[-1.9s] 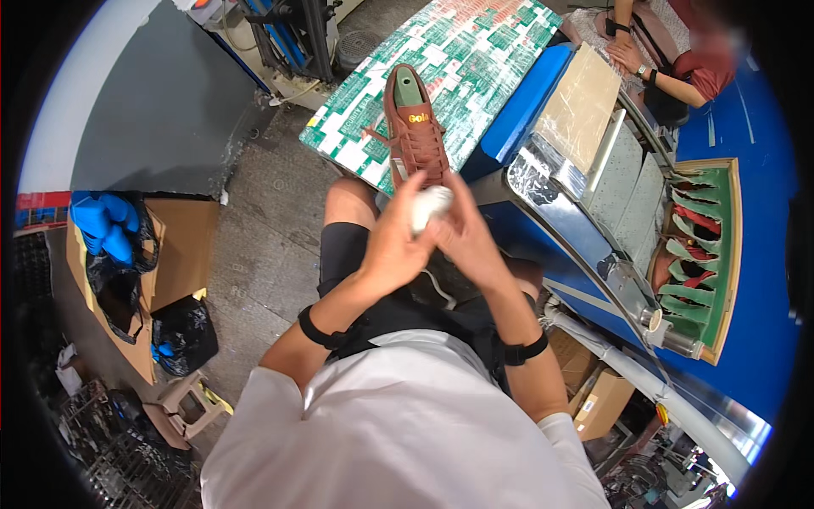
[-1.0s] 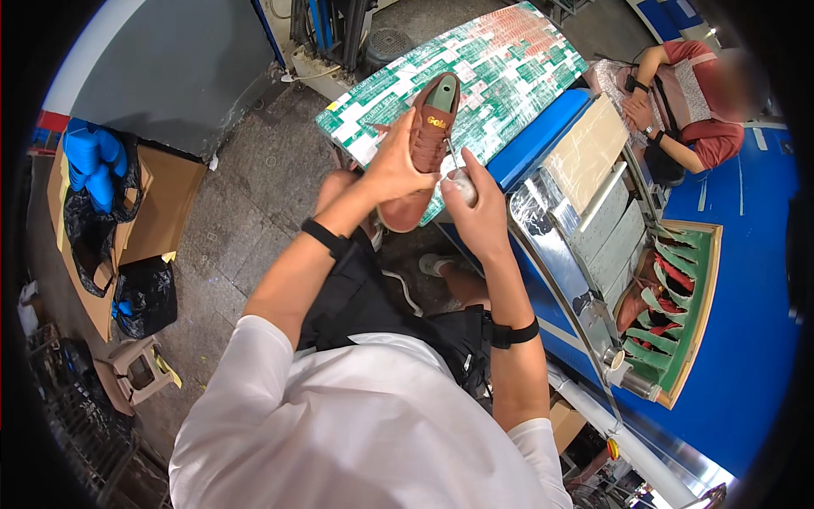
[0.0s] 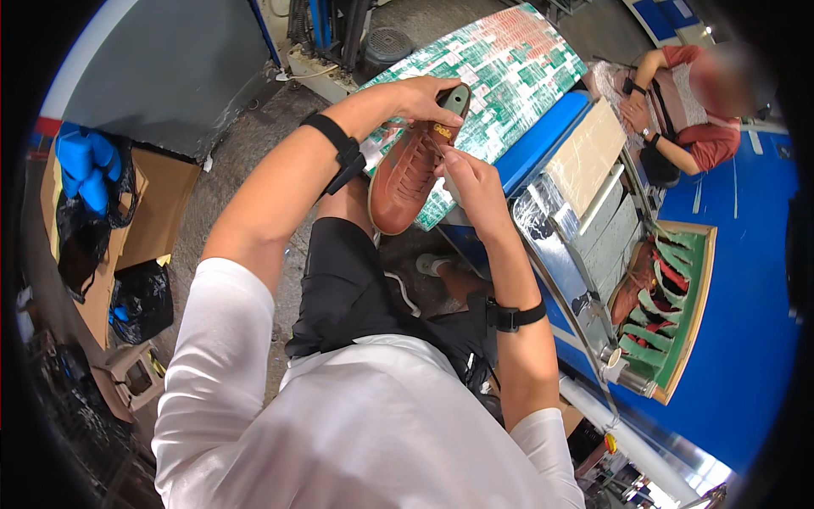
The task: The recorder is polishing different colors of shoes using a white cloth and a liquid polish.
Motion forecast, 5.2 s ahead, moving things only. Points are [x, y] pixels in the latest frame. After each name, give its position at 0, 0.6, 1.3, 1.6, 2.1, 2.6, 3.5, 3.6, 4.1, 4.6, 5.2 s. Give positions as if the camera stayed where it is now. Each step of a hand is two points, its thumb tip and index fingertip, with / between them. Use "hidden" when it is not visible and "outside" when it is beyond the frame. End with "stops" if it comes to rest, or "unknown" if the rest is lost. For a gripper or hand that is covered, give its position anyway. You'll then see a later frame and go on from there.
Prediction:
brown leather sneaker: [417, 163] [420, 148] [411, 160] [409, 165] [397, 162] [412, 171] stops
metal pick tool with white cloth-wrapped handle: [445, 178] [391, 173] [425, 204] [429, 218] [415, 224] [467, 303] [421, 207] [457, 204] [410, 213] [426, 262] [436, 212]
left hand: [461, 128]/[460, 85] [451, 127]/[451, 83] [460, 124]/[453, 89] [444, 115]/[437, 87] [425, 104]/[429, 81] [451, 121]/[447, 92] [447, 118]/[433, 86] stops
right hand: [442, 157]/[440, 152] [377, 171]/[386, 149] [409, 205]/[448, 157] [412, 222]/[447, 171] [400, 228]/[434, 183] [443, 305]/[475, 247] [403, 200]/[425, 172] [437, 195]/[463, 163] [389, 215]/[419, 176] [400, 266]/[423, 215] [416, 214]/[444, 173]

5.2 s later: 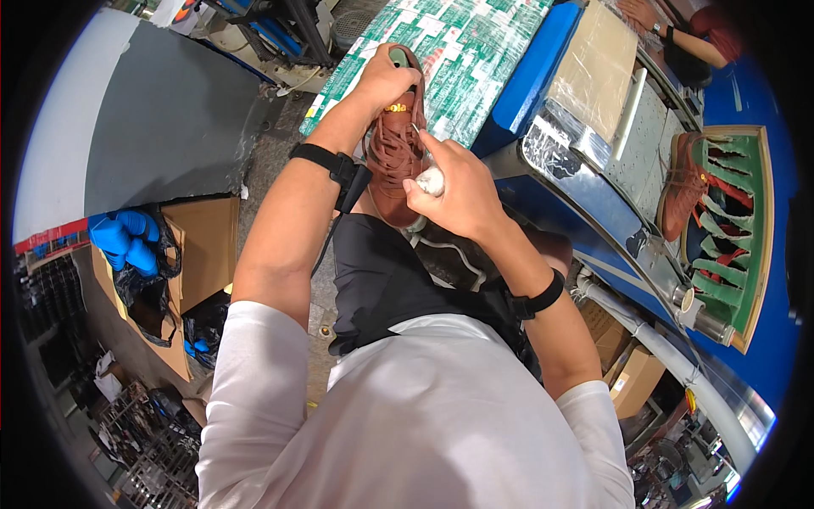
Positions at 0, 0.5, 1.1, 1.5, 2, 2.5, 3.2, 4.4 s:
brown leather sneaker: [397, 143] [392, 141] [377, 141] [331, 122] outside outside stops
brown leather sneaker: [682, 186] [682, 186] [682, 186] [682, 186] [682, 186] [682, 186] [692, 161] [394, 140]
metal pick tool with white cloth-wrapped handle: [431, 181] [449, 230] [586, 191] [585, 188] [585, 191] [568, 182] [553, 172] [614, 198]
left hand: [418, 77]/[399, 49] [412, 75]/[395, 50] [387, 135]/[348, 93] [333, 90]/[323, 89] [483, 8]/outside [668, 178]/[658, 132] [695, 137]/[687, 131] [379, 140]/[360, 143]
right hand: [407, 190]/[429, 136] [426, 244]/[446, 174] [573, 184]/[618, 162] [573, 184]/[609, 164] [574, 183]/[603, 171] [562, 175]/[583, 170] [546, 170]/[569, 164] [598, 185]/[617, 171]

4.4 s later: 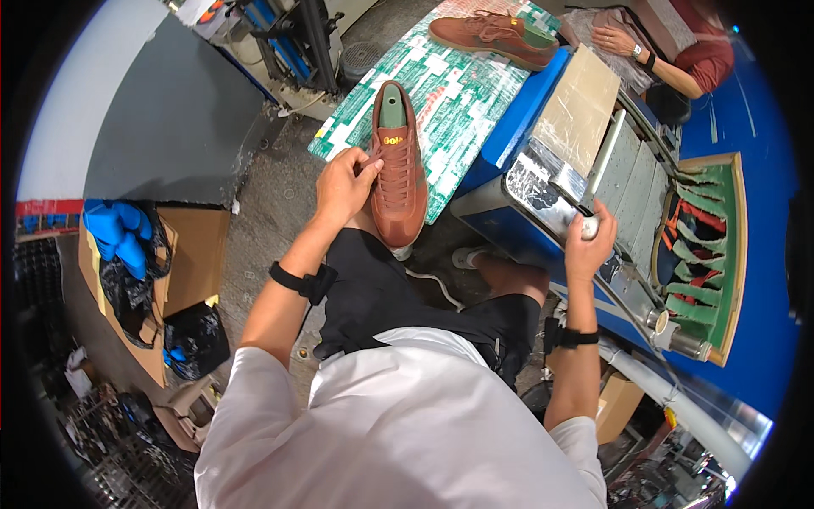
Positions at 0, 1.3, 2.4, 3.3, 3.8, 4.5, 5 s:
metal pick tool with white cloth-wrapped handle: [590, 228] [405, 209] [434, 219] [427, 235] [408, 225] [409, 214] [371, 233]
left hand: [382, 165]/[364, 165] [414, 95]/[385, 63] [418, 103]/[397, 93] [416, 97]/[396, 85] stops
right hand: [576, 217]/[594, 204] [383, 215]/[402, 170] [420, 227]/[431, 168] [414, 241]/[431, 184] [390, 230]/[407, 164] [386, 218]/[398, 174] [360, 242]/[370, 185]

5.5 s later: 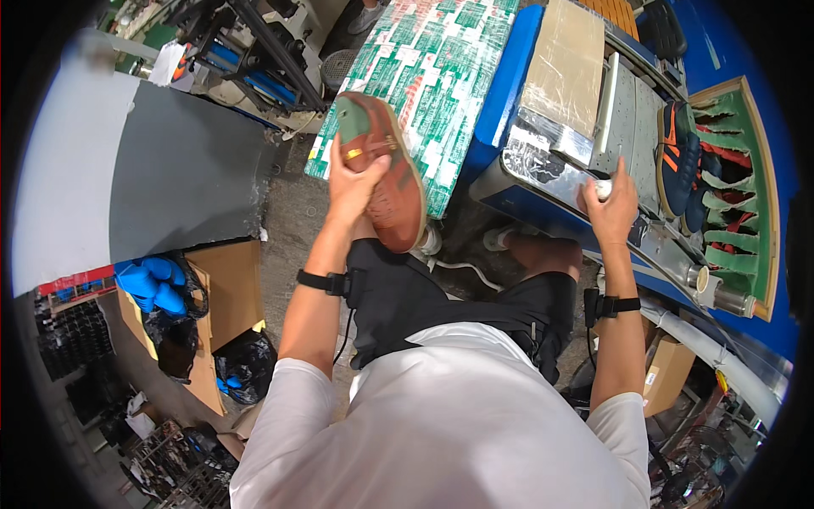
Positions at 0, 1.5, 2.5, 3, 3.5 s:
brown leather sneaker: [383, 172] outside stops
left hand: [387, 159]/[348, 129] [433, 162]/[425, 132] [447, 161]/[439, 136] unknown

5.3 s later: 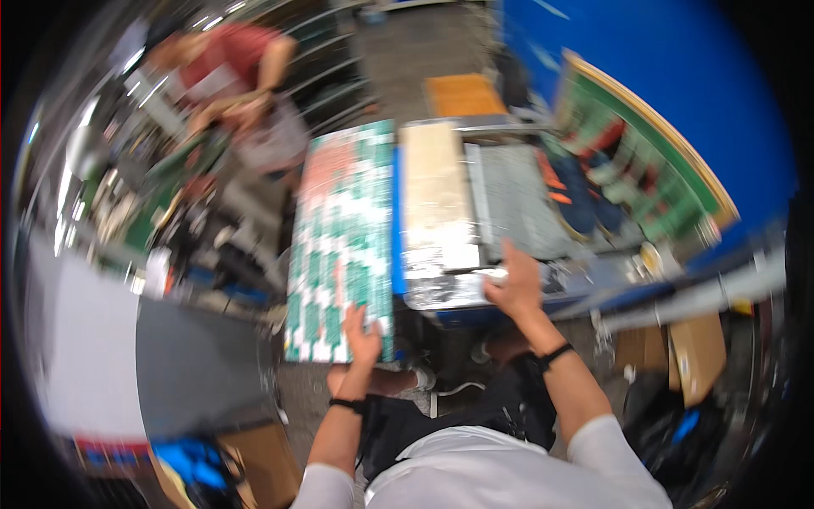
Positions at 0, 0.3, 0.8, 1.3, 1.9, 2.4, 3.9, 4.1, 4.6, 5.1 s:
navy sneaker with orange stripes: [566, 188] [566, 188] [572, 193] [562, 182] [361, 297] [358, 326] [369, 326] stops
metal pick tool with white cloth-wrapped handle: [496, 276] [500, 276] hidden hidden [503, 283] [507, 280] [379, 351] [387, 350] [392, 344] [391, 374]
left hand: [372, 323]/[362, 306] [419, 246]/[415, 218] [585, 189]/[550, 167] [555, 157]/[554, 161] [355, 287]/[352, 276] [349, 332]/[345, 335] [357, 277]/[328, 261] [349, 282]/[330, 263] stops
right hand: [486, 281]/[507, 241] [489, 279]/[517, 240] [468, 290]/[481, 265] [462, 297]/[479, 260] [493, 283]/[515, 243] [492, 281]/[508, 245] [370, 358]/[359, 315] [381, 358]/[368, 317] [377, 358]/[374, 319] [385, 384]/[375, 340]

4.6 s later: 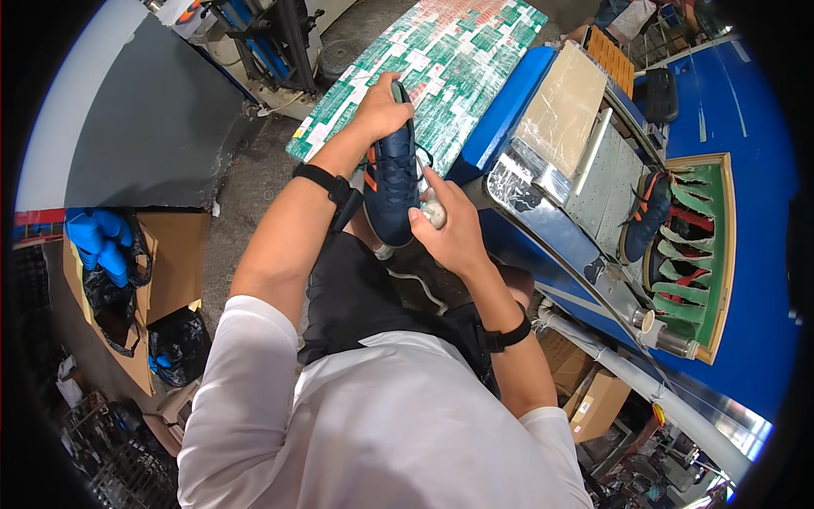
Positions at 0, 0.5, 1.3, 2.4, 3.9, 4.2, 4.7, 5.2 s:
navy sneaker with orange stripes: [392, 169] [388, 169] [392, 160] [349, 132] [482, 47] stops
navy sneaker with orange stripes: [646, 216] [646, 216] [646, 216] [646, 216] [619, 144] [428, 138] [400, 161] [396, 154]
metal pick tool with white cloth-wrapped handle: [432, 214] [415, 248] [395, 222] [558, 243] [534, 229] [556, 238] [554, 239] [402, 204]
left hand: [409, 110]/[396, 78] [407, 111]/[391, 80] [412, 112]/[396, 81] [359, 111]/[335, 95] [613, 124]/[600, 113] [426, 133]/[404, 119] [390, 161]/[378, 177] [408, 137]/[395, 84]
right hand: [407, 220]/[426, 173] [400, 255]/[421, 199] [374, 228]/[400, 180] [546, 235]/[589, 217] [523, 225]/[557, 206] [548, 232]/[577, 217] [541, 232]/[571, 209] [392, 210]/[400, 154]

